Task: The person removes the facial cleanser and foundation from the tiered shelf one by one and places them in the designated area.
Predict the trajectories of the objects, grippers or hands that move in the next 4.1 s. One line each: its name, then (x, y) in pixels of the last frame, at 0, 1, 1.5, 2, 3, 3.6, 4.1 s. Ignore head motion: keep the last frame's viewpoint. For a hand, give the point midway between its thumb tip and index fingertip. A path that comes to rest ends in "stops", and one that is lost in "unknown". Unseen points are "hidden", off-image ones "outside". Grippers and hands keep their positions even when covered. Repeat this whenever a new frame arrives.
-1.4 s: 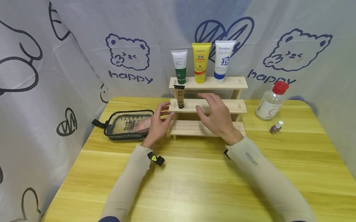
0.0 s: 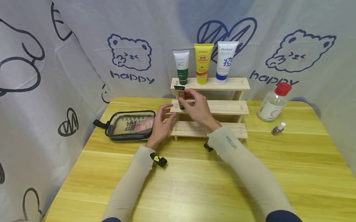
small beige foundation tube with black cap: (180, 97) (189, 99) (203, 103) (220, 112) (236, 129) (236, 140) (236, 149)
right hand: (179, 96) (187, 99) (200, 103) (216, 111) (232, 129) (232, 139) (232, 146)

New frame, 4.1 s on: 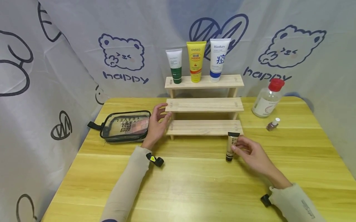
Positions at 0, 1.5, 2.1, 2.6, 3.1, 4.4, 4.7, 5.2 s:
small beige foundation tube with black cap: (231, 146) (230, 157) stops
right hand: (228, 144) (226, 148) (227, 149) (228, 148) (231, 138) (220, 107) (220, 99) (221, 86)

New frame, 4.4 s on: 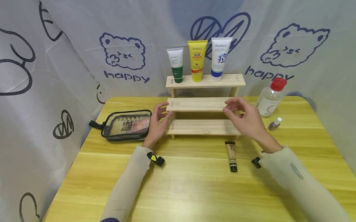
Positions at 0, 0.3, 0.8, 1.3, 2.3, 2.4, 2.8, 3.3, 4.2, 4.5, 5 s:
white and blue facial cleanser tube: (220, 57) (220, 57) (220, 57) (220, 57) (220, 57) (220, 57) (220, 58) (230, 51) (254, 64) (262, 74) (268, 90)
right hand: (221, 106) (221, 99) (222, 85) (223, 72) (219, 63) (218, 64) (215, 66) (222, 59) (242, 73) (250, 83) (256, 96)

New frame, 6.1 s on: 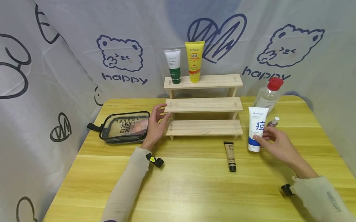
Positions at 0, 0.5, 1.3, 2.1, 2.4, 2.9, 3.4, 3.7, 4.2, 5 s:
white and blue facial cleanser tube: (256, 128) (252, 136) (252, 144) (253, 150) (253, 153) (253, 156) (252, 147) (247, 142) (247, 143) (246, 145)
right hand: (250, 133) (247, 140) (248, 146) (248, 151) (250, 153) (250, 156) (248, 148) (248, 142) (247, 139) (238, 116)

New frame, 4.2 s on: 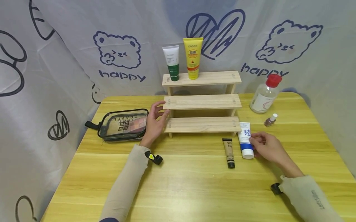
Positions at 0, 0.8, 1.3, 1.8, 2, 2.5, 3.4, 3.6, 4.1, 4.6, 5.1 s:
yellow facial cleanser tube: (194, 58) (194, 58) (194, 58) (194, 58) (194, 58) (194, 58) (194, 58) (193, 59) (193, 59) (199, 59) (211, 61)
right hand: (245, 136) (236, 113) (226, 99) (214, 86) (210, 80) (203, 70) (195, 63) (194, 63) (192, 65) (197, 65) (207, 68)

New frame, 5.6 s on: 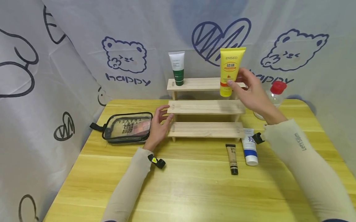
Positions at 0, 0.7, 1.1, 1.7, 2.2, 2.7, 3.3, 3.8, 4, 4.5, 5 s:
yellow facial cleanser tube: (230, 72) (252, 87) (260, 97) (264, 117) (268, 134) (267, 144) (267, 149) stops
right hand: (224, 77) (244, 93) (252, 102) (257, 121) (262, 137) (263, 144) (263, 147) (265, 144) (264, 144) (263, 143) (262, 132)

